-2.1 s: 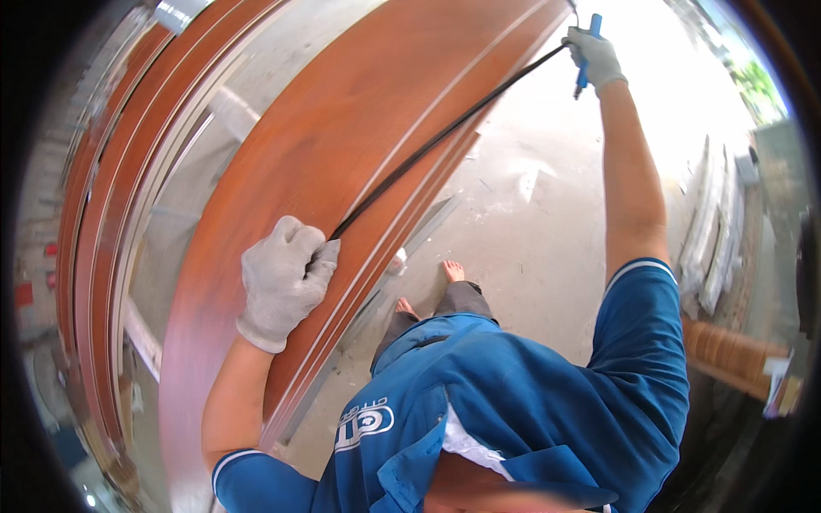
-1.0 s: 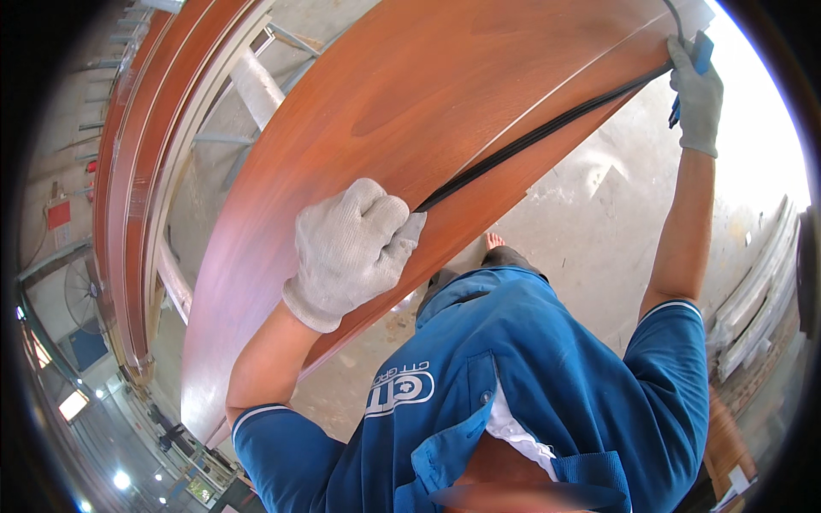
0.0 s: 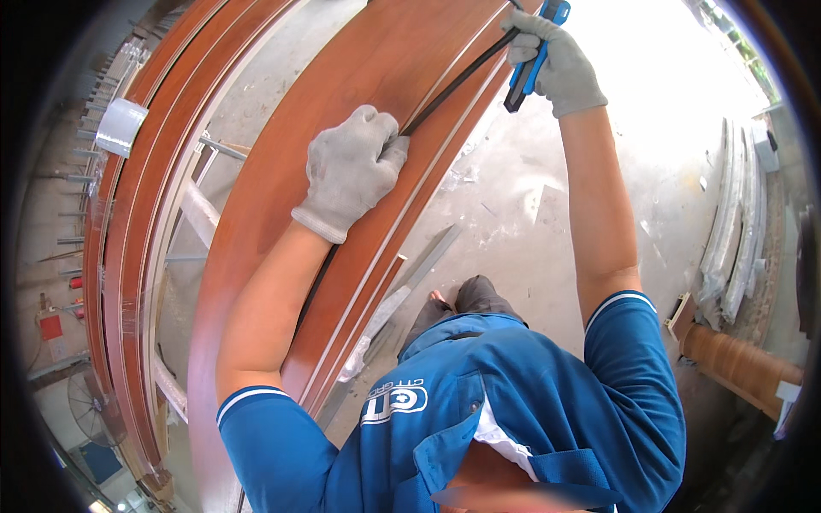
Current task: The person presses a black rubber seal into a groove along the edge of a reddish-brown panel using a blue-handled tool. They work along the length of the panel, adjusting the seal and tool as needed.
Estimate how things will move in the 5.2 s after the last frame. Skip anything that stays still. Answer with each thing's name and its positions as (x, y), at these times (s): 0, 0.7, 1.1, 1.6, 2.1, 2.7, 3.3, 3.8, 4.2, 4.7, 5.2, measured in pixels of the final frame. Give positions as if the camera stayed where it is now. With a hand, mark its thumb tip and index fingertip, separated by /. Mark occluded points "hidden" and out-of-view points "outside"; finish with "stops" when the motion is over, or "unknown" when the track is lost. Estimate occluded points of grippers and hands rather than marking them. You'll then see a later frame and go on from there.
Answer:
black rubber seal strip: (430, 108) (446, 62) (457, 75) (442, 85) (437, 110) (452, 74) (437, 87) (470, 46) (475, 40) (483, 25) (489, 22)
blue utility knife: (534, 58) outside outside outside outside (556, 13) (551, 18) outside outside outside outside
left hand: (401, 141)/(386, 147) (384, 169)/(369, 173) (380, 171)/(367, 176) (383, 177)/(367, 179) (392, 168)/(378, 170) (447, 78)/(440, 79) (507, 7)/outside outside outside outside outside
right hand: (524, 13)/(518, 20) outside outside outside outside outside outside outside outside outside outside

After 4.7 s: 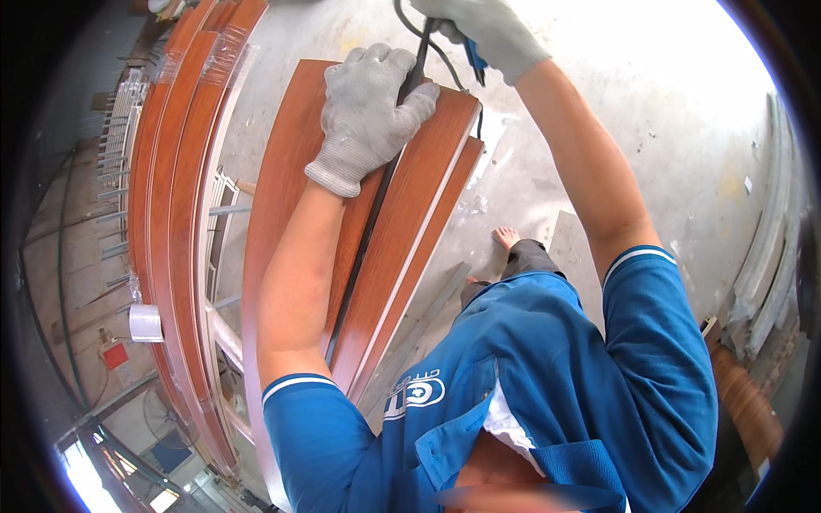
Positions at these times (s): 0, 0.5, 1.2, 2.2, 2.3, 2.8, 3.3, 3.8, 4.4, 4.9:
black rubber seal strip: (364, 244) (367, 246) (368, 245) (368, 248) (369, 248) (366, 247) (367, 243) (361, 258) (350, 274) (336, 318)
blue utility knife: (472, 49) (493, 51) (489, 57) (491, 59) (500, 66) (494, 73) (478, 63) (484, 74) (565, 112) (511, 76)
left hand: (437, 92)/(410, 73) (446, 114)/(413, 75) (435, 108)/(413, 75) (431, 101)/(418, 74) (432, 101)/(418, 77) (433, 99)/(419, 76) (433, 101)/(418, 81) (432, 94)/(420, 79) (435, 109)/(408, 65) (274, 268)/(251, 236)
right hand: outside/(425, 11) (448, 12)/(451, 25) (443, 19)/(446, 28) (434, 0)/(441, 7) (447, 8)/(451, 15) (446, 10)/(452, 24) outside/(431, 8) (416, 19)/(430, 33) (577, 43)/(540, 48) (502, 93)/(512, 67)

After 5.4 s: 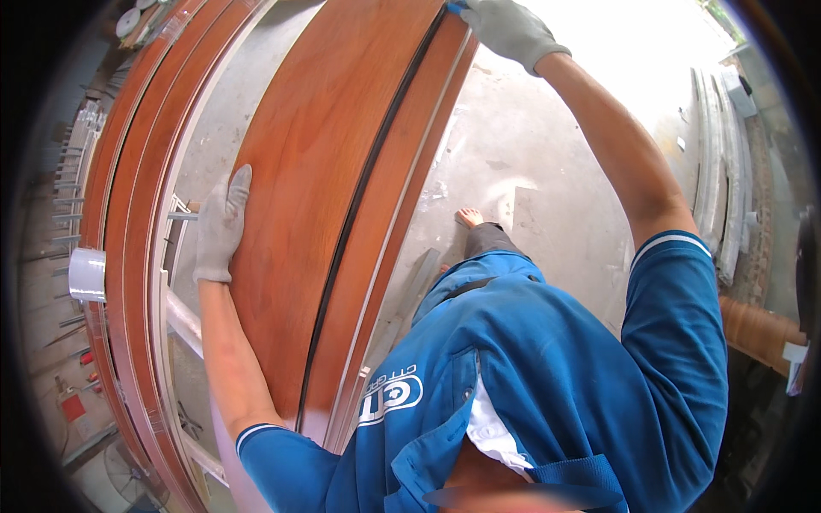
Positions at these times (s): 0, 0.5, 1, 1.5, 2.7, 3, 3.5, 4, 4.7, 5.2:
black rubber seal strip: (335, 263) (334, 251) (339, 257) (318, 282) (328, 297) (330, 290) (354, 171) (319, 284) (304, 379) (296, 420)
blue utility knife: (459, 8) (432, 68) outside hidden (548, 109) (425, 89) (417, 87) (417, 88) (347, 294) (378, 188)
left hand: (246, 169)/(240, 174) (246, 165)/(237, 170) (318, 155)/(297, 124) (395, 133)/(384, 113) (401, 104)/(395, 104) (402, 99)/(396, 96) (348, 227)/(345, 212) (309, 358)/(305, 350) (324, 324)/(320, 313) (210, 390)/(207, 377)
right hand: (461, 12)/(465, 11) (446, 73)/(443, 54) (470, 2)/outside (467, 4)/outside (444, 57)/(460, 59) (432, 101)/(449, 89) (421, 93)/(435, 83) (422, 92)/(438, 86) (351, 308)/(373, 286) (380, 201)/(401, 187)

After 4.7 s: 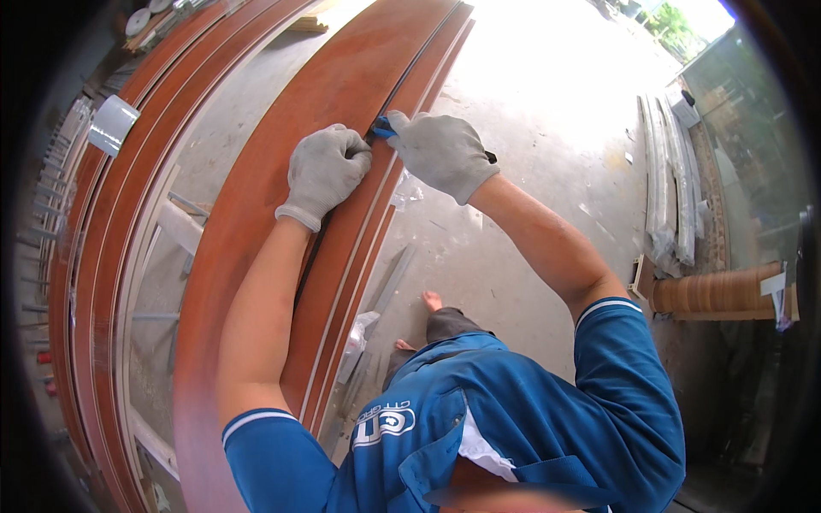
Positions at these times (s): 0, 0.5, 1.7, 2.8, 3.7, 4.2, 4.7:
black rubber seal strip: (313, 253) (294, 294) (267, 409) (266, 407) (268, 398) (289, 332) (305, 333)
blue utility knife: (391, 130) (419, 76) (352, 247) (324, 240) (326, 262) (407, 119) (383, 136)
left hand: (365, 155)/(361, 150) (191, 271)/(188, 268) (319, 326)/(297, 313) (307, 314)/(297, 309) (303, 307)/(292, 300) (279, 402)/(274, 403) (298, 389)/(292, 391)
right hand: (394, 137)/(411, 130) (420, 82)/(431, 81) (352, 252)/(326, 237) (338, 236)/(313, 233) (338, 253)/(314, 245) (409, 128)/(405, 111) (383, 136)/(392, 130)

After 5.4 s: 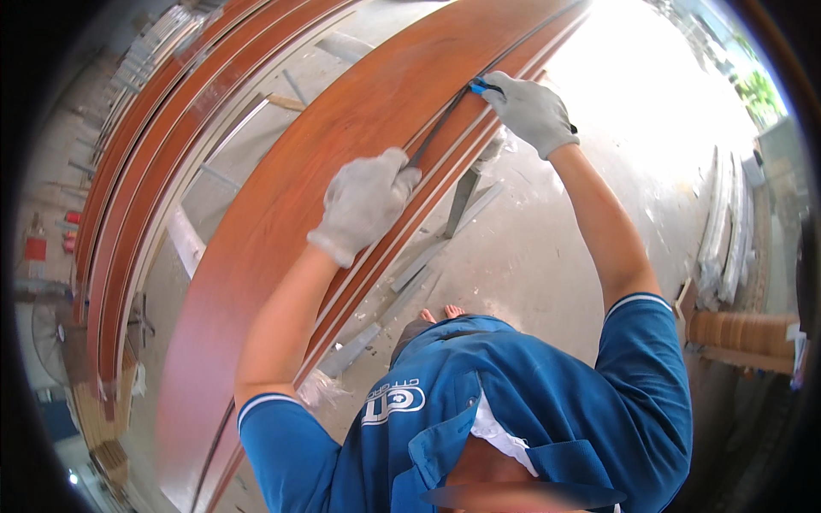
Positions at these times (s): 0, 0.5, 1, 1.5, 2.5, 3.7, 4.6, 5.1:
black rubber seal strip: (426, 141) (353, 231) (345, 256) (315, 275) (246, 405) (217, 476) (204, 490) (199, 504)
blue utility knife: (486, 87) (486, 88) (454, 124) (343, 257) (332, 265) (244, 411) (213, 487) (213, 485)
left hand: (414, 173)/(400, 173) (300, 331)/(292, 323) (320, 312)/(301, 320) (322, 306)/(316, 297) (234, 454)/(226, 455) (218, 507)/(215, 504) (216, 503)/(214, 494) outside
right hand: (488, 88)/(496, 88) (486, 93)/(490, 81) (452, 126)/(465, 123) (342, 268)/(358, 252) (324, 273)/(337, 246) (242, 419)/(247, 403) (212, 491)/(215, 484) (211, 488)/(214, 482)

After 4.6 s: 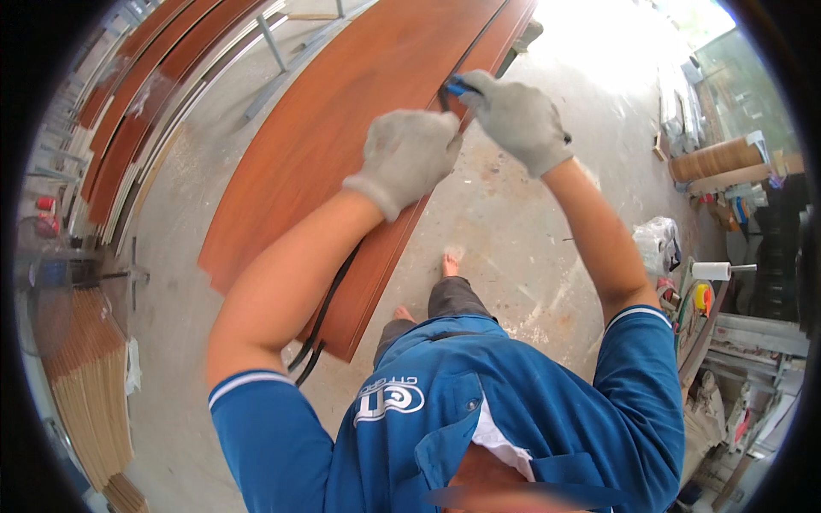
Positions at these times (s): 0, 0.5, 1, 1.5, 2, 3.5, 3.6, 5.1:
black rubber seal strip: (444, 97) (438, 122) (391, 178) (382, 208) (343, 263) (340, 274) stops
blue utility knife: (464, 88) (467, 80) (464, 81) (448, 139) (371, 302) (383, 301) (373, 297) (593, 149)
left hand: (459, 137)/(439, 141) (410, 285)/(406, 272) (334, 329)/(326, 329) (343, 330)/(329, 335) (346, 350)/(332, 349) (307, 345)/(285, 323) (316, 345)/(296, 330) (590, 141)/(587, 141)
right hand: (465, 93)/(469, 81) (465, 85)/(470, 73) (467, 87)/(475, 81) (446, 145)/(460, 136) (369, 315)/(381, 287) (353, 325)/(361, 278) (349, 322)/(353, 275) (611, 171)/(608, 156)

